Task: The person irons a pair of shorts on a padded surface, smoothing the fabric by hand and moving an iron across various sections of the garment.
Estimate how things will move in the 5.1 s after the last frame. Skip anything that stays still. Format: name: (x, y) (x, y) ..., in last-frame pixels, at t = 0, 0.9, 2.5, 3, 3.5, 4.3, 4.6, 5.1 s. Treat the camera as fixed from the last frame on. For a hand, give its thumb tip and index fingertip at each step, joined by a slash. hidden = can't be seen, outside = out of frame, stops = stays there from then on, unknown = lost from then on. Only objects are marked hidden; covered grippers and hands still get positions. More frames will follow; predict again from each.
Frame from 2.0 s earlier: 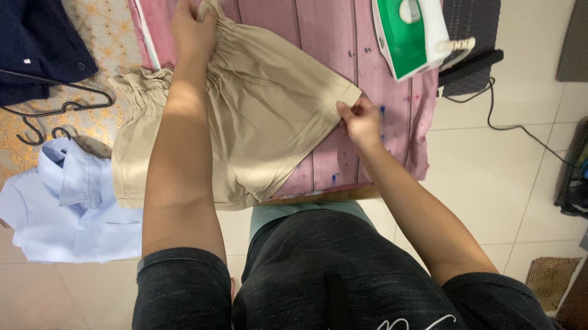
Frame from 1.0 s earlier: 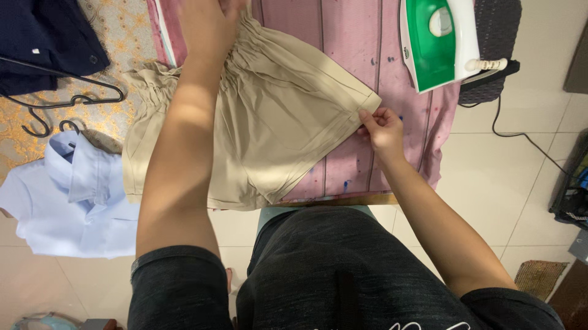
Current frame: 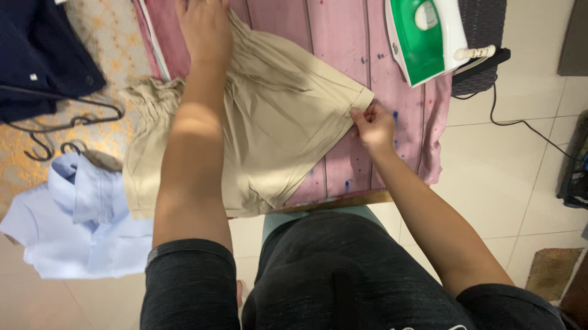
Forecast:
beige shorts: (244, 126) (236, 131) (241, 137) (221, 124) (228, 125) (238, 127) stops
green and white iron: (424, 37) (424, 37) (424, 37) (404, 49) (329, 147) (302, 115) (283, 94) (279, 84)
right hand: (352, 108)/(357, 114) (337, 95)/(338, 89) (349, 95)/(348, 82) (398, 3)/(419, 9) (325, 153)/(346, 141) (298, 115)/(322, 109) (282, 92)/(306, 86) (279, 82)/(301, 76)

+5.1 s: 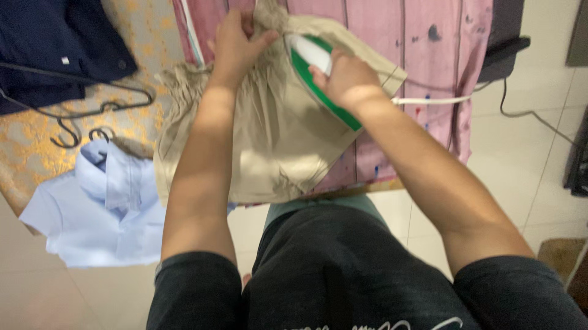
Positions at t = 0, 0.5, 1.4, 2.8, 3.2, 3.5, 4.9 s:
beige shorts: (266, 117) (268, 114) (273, 111) (278, 115) (280, 118) (283, 120) (292, 114)
green and white iron: (326, 75) (343, 91) (343, 97) (337, 94) (336, 91) (341, 108) (367, 83)
left hand: (271, 31)/(248, 18) (260, 40)/(242, 36) (256, 62)/(252, 37) (276, 61)/(259, 40) (274, 58)/(261, 48) (267, 47)/(266, 42) (291, 29)/(279, 27)
right hand: (315, 71)/(338, 63) (328, 87)/(349, 76) (332, 100)/(353, 85) (325, 95)/(346, 81) (322, 95)/(343, 83) (323, 106)/(342, 93) (355, 87)/(375, 71)

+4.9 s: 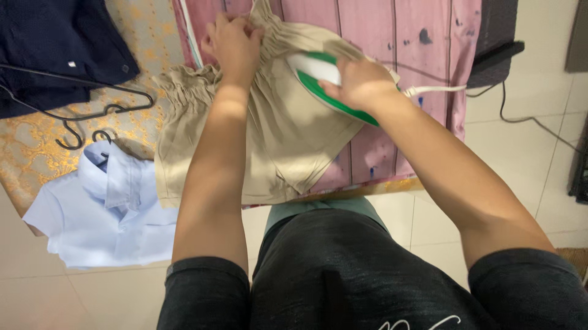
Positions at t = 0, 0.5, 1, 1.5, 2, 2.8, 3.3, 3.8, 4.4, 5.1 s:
beige shorts: (268, 115) (274, 121) (269, 121) (268, 122) (267, 119) (266, 120) (266, 122) (285, 131) (289, 138) (278, 131)
green and white iron: (336, 82) (342, 91) (327, 84) (331, 93) (324, 84) (330, 88) (324, 81) (426, 132) (403, 118) (438, 97)
left hand: (263, 34)/(252, 32) (272, 26)/(260, 19) (263, 31)/(256, 29) (267, 38)/(257, 34) (267, 38)/(260, 33) (264, 39)/(258, 32) (265, 39)/(259, 33) (302, 32)/(303, 24) (325, 68)/(329, 66) (336, 100)/(344, 86)
right hand: (323, 85)/(343, 70) (326, 89)/(345, 72) (315, 89)/(337, 77) (313, 94)/(336, 81) (312, 84)/(336, 73) (312, 92)/(334, 78) (308, 84)/(332, 70) (409, 132)/(434, 126) (395, 119)/(418, 111) (425, 91)/(451, 82)

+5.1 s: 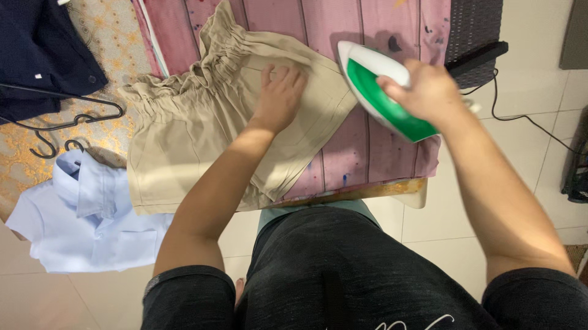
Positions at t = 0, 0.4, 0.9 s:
green and white iron: (390, 90) (389, 92) (347, 92)
left hand: (295, 93)/(303, 78) (303, 100)/(299, 95) (301, 119)/(297, 115)
right hand: (377, 84)/(403, 76) (381, 99)/(399, 78) (337, 100)/(355, 81)

